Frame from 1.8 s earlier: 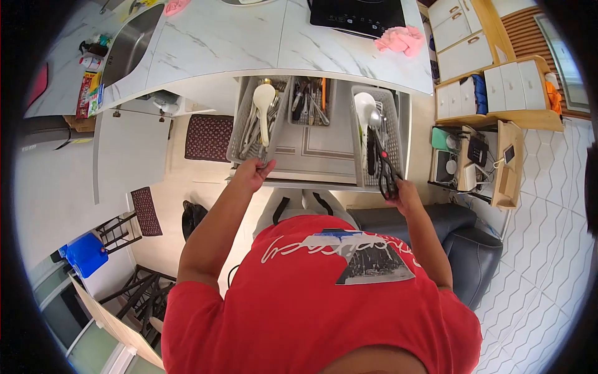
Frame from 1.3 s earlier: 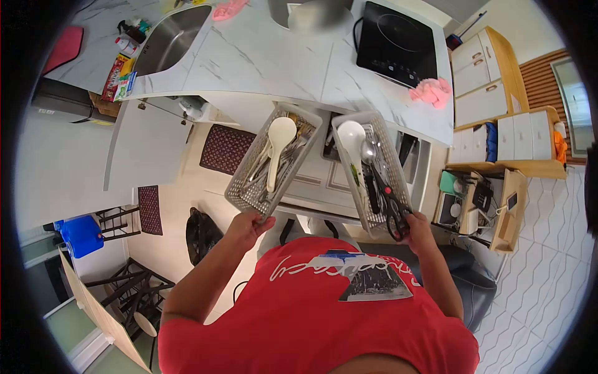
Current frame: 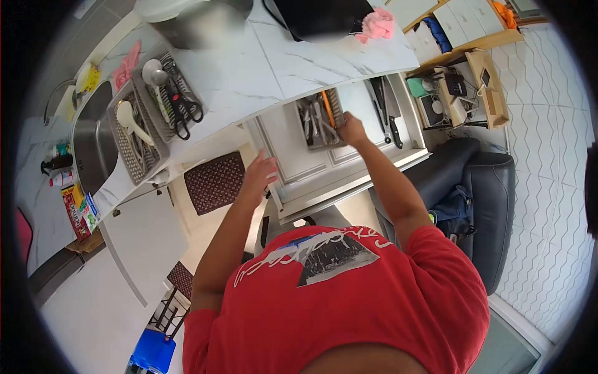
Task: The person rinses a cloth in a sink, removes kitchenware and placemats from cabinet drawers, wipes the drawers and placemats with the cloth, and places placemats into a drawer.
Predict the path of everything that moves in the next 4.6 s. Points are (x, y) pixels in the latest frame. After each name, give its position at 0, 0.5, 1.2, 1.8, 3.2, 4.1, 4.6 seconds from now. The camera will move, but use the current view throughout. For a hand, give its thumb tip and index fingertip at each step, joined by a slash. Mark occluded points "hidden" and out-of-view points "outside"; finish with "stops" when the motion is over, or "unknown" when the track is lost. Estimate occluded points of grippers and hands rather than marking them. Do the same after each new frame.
gray cutlery basket with orange spoon: (320, 118) (329, 150) (237, 108) (211, 106) (204, 98) (196, 107) (196, 107)
bunch of black and steel tongs: (379, 105) (379, 105) (382, 98) (388, 106) (225, 87) (191, 104) (191, 104)
large black kitchen knife: (392, 117) (392, 117) (392, 117) (392, 117) (392, 117) (386, 86) (346, 127)
left hand: (267, 159)/(259, 152) (314, 179)/(305, 165) (228, 136)/(226, 127) (200, 134)/(203, 131) (213, 141)/(198, 135) (197, 165)/(199, 162) (260, 186)/(251, 176)
right hand: (341, 126)/(344, 121) (375, 148)/(379, 146) (379, 121)/(393, 112) (384, 123)/(395, 117) (239, 117)/(245, 94) (380, 95)/(385, 94) (368, 173)/(367, 160)

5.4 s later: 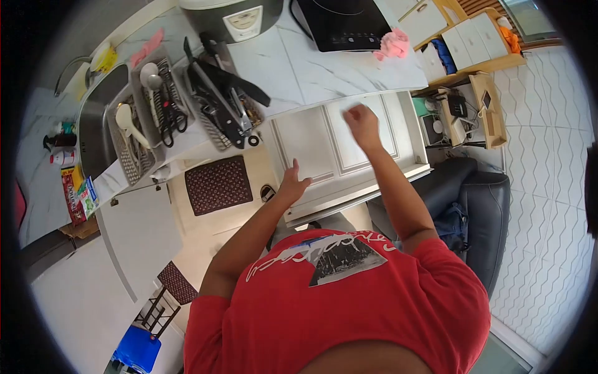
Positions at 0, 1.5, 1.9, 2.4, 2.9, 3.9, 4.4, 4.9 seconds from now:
stack of white placemats with brown borders: (335, 145) (359, 144) (370, 178) (279, 293) (254, 297) (273, 286) (311, 302) (309, 290)
small clear plastic wrapper: hidden hidden hidden (296, 193) (295, 181) (216, 221) (228, 296) hidden
left hand: (310, 180)/(295, 160) (339, 146)/(335, 146) (315, 181)/(319, 183) (213, 328)/(216, 310) (220, 327)/(222, 320) (269, 317)/(271, 312) (304, 326)/(306, 322) (304, 317)/(308, 310)
right hand: (346, 115)/(352, 115) (395, 109)/(393, 112) (394, 88)/(392, 97) (342, 154)/(338, 149) (295, 178)/(292, 169) (218, 214)/(212, 205) (229, 294)/(223, 287) (264, 251)/(266, 252)

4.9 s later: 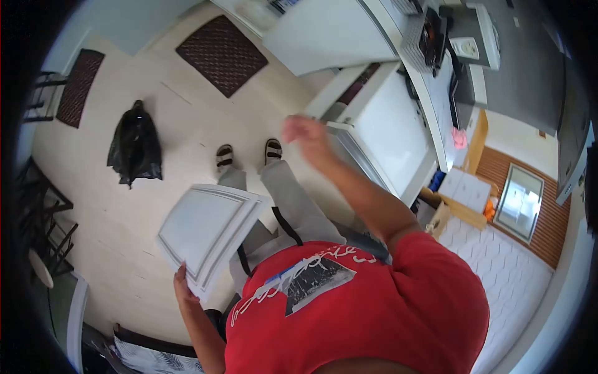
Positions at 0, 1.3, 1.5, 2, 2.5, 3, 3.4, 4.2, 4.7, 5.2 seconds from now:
stack of white placemats with brown borders: (207, 234) (262, 195) (263, 198) (265, 200) (267, 203) (266, 201) (266, 200) (263, 203) (254, 214) (254, 207)
black oval-handled slicer tool: hidden (403, 68) (403, 68) (408, 119) hidden hidden hidden hidden hidden hidden
white plastic ring: hidden hidden hidden hidden hidden (417, 126) (420, 133) (397, 108) (405, 116) (422, 150)
left hand: (183, 263)/(192, 258) (238, 213)/(235, 213) (238, 213)/(235, 212) (239, 214)/(236, 212) (239, 215)/(236, 214) (242, 212)/(237, 210) (243, 211)/(239, 211) (241, 222)/(238, 220) (228, 235)/(229, 231) (230, 226)/(228, 224)
right hand: (290, 128)/(289, 132) (450, 105)/(453, 102) (418, 104)/(420, 96) (405, 128)/(413, 121) (424, 127)/(424, 121) (415, 131)/(418, 129) (420, 130)/(419, 128) (398, 107)/(398, 103) (405, 114)/(404, 113) (424, 145)/(426, 145)

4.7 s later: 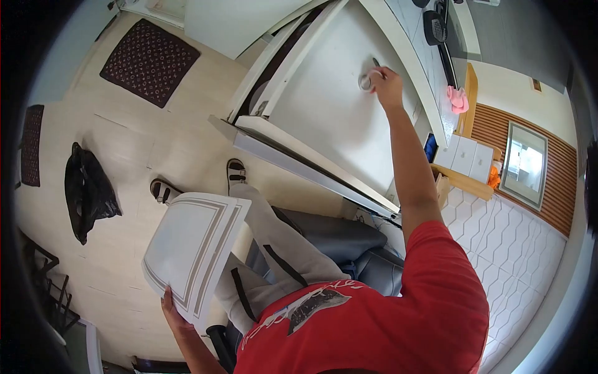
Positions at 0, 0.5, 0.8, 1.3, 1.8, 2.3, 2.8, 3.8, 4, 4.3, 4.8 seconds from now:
stack of white placemats with brown borders: (193, 252) (193, 243) (207, 239) (209, 234) (155, 253) (122, 249) (122, 249) (198, 246) (206, 267) (234, 265) (222, 238)
white plastic ring: (374, 79) (408, 120) (405, 115) (366, 108) (86, 229) hidden hidden hidden hidden hidden hidden
metal ring: (364, 82) (364, 82) (364, 82) (365, 100) (61, 237) hidden hidden hidden hidden hidden hidden
small yellow piece: hidden hidden (397, 108) (316, 124) (87, 223) (73, 216) hidden hidden hidden hidden hidden
steel table knife: (377, 64) (377, 64) (377, 64) (377, 64) (377, 64) hidden hidden (378, 87) (378, 93) (410, 83) (434, 7)
black plastic trash bag: (89, 192) (89, 192) (89, 192) (89, 192) (89, 192) (83, 197) (80, 201) (79, 191) stops
left hand: (167, 287)/(171, 279) (166, 278)/(168, 271) (177, 273)/(177, 266) (170, 272)/(172, 262) (143, 280)/(144, 268) (129, 263)/(128, 254) (130, 265)/(132, 258) (172, 295)/(155, 273) (186, 312)/(168, 293) (195, 307)/(178, 288) (193, 292)/(173, 267)
right hand: (373, 76)/(372, 74) (410, 113)/(412, 112) (401, 112)/(403, 107) (359, 106)/(362, 102) (87, 238)/(88, 226) (74, 216)/(73, 210) (75, 225)/(68, 219) (387, 114)/(389, 107) (379, 117)/(380, 114) (412, 127)/(413, 120) (460, 109)/(458, 114)

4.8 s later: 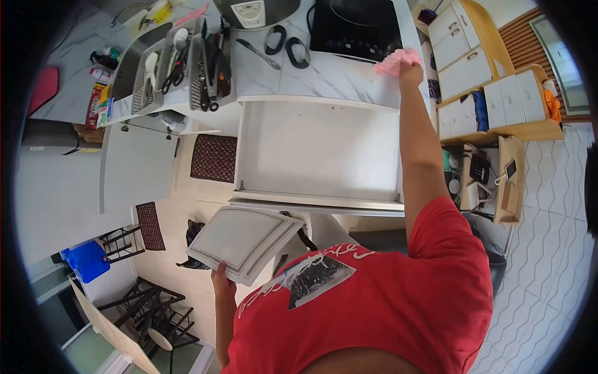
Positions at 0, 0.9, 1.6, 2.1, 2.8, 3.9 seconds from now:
stack of white placemats with brown borders: (245, 241) (248, 246) (230, 230) (228, 134) (231, 138) (231, 138)
pink cleaning cloth: (396, 63) (366, 123) (318, 124) (369, 120) (273, 120) (268, 139)
left hand: (225, 263)/(221, 255) (230, 263)/(228, 258) (210, 233)/(202, 220) (244, 150)/(237, 159) (242, 164)/(236, 174) (242, 163)/(235, 173)
right hand: (412, 63)/(418, 68) (361, 108)/(360, 115) (325, 110)/(322, 104) (359, 97)/(363, 101) (264, 104)/(261, 106) (283, 136)/(273, 128)

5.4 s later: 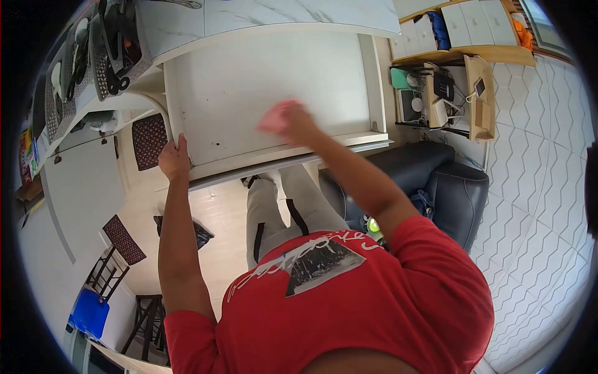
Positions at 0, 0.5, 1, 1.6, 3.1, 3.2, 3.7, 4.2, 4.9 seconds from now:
pink cleaning cloth: (279, 118) (291, 102) (348, 73) hidden (196, 153) (203, 161) (225, 151) (334, 110) (418, 89)
right hand: (275, 123)/(278, 118) (299, 108)/(302, 98) (338, 86)/(348, 74) (272, 18)/(276, 18) (202, 152)/(189, 151) (207, 160)/(195, 161) (246, 153)/(228, 157) (339, 117)/(332, 117) (438, 82)/(438, 72)

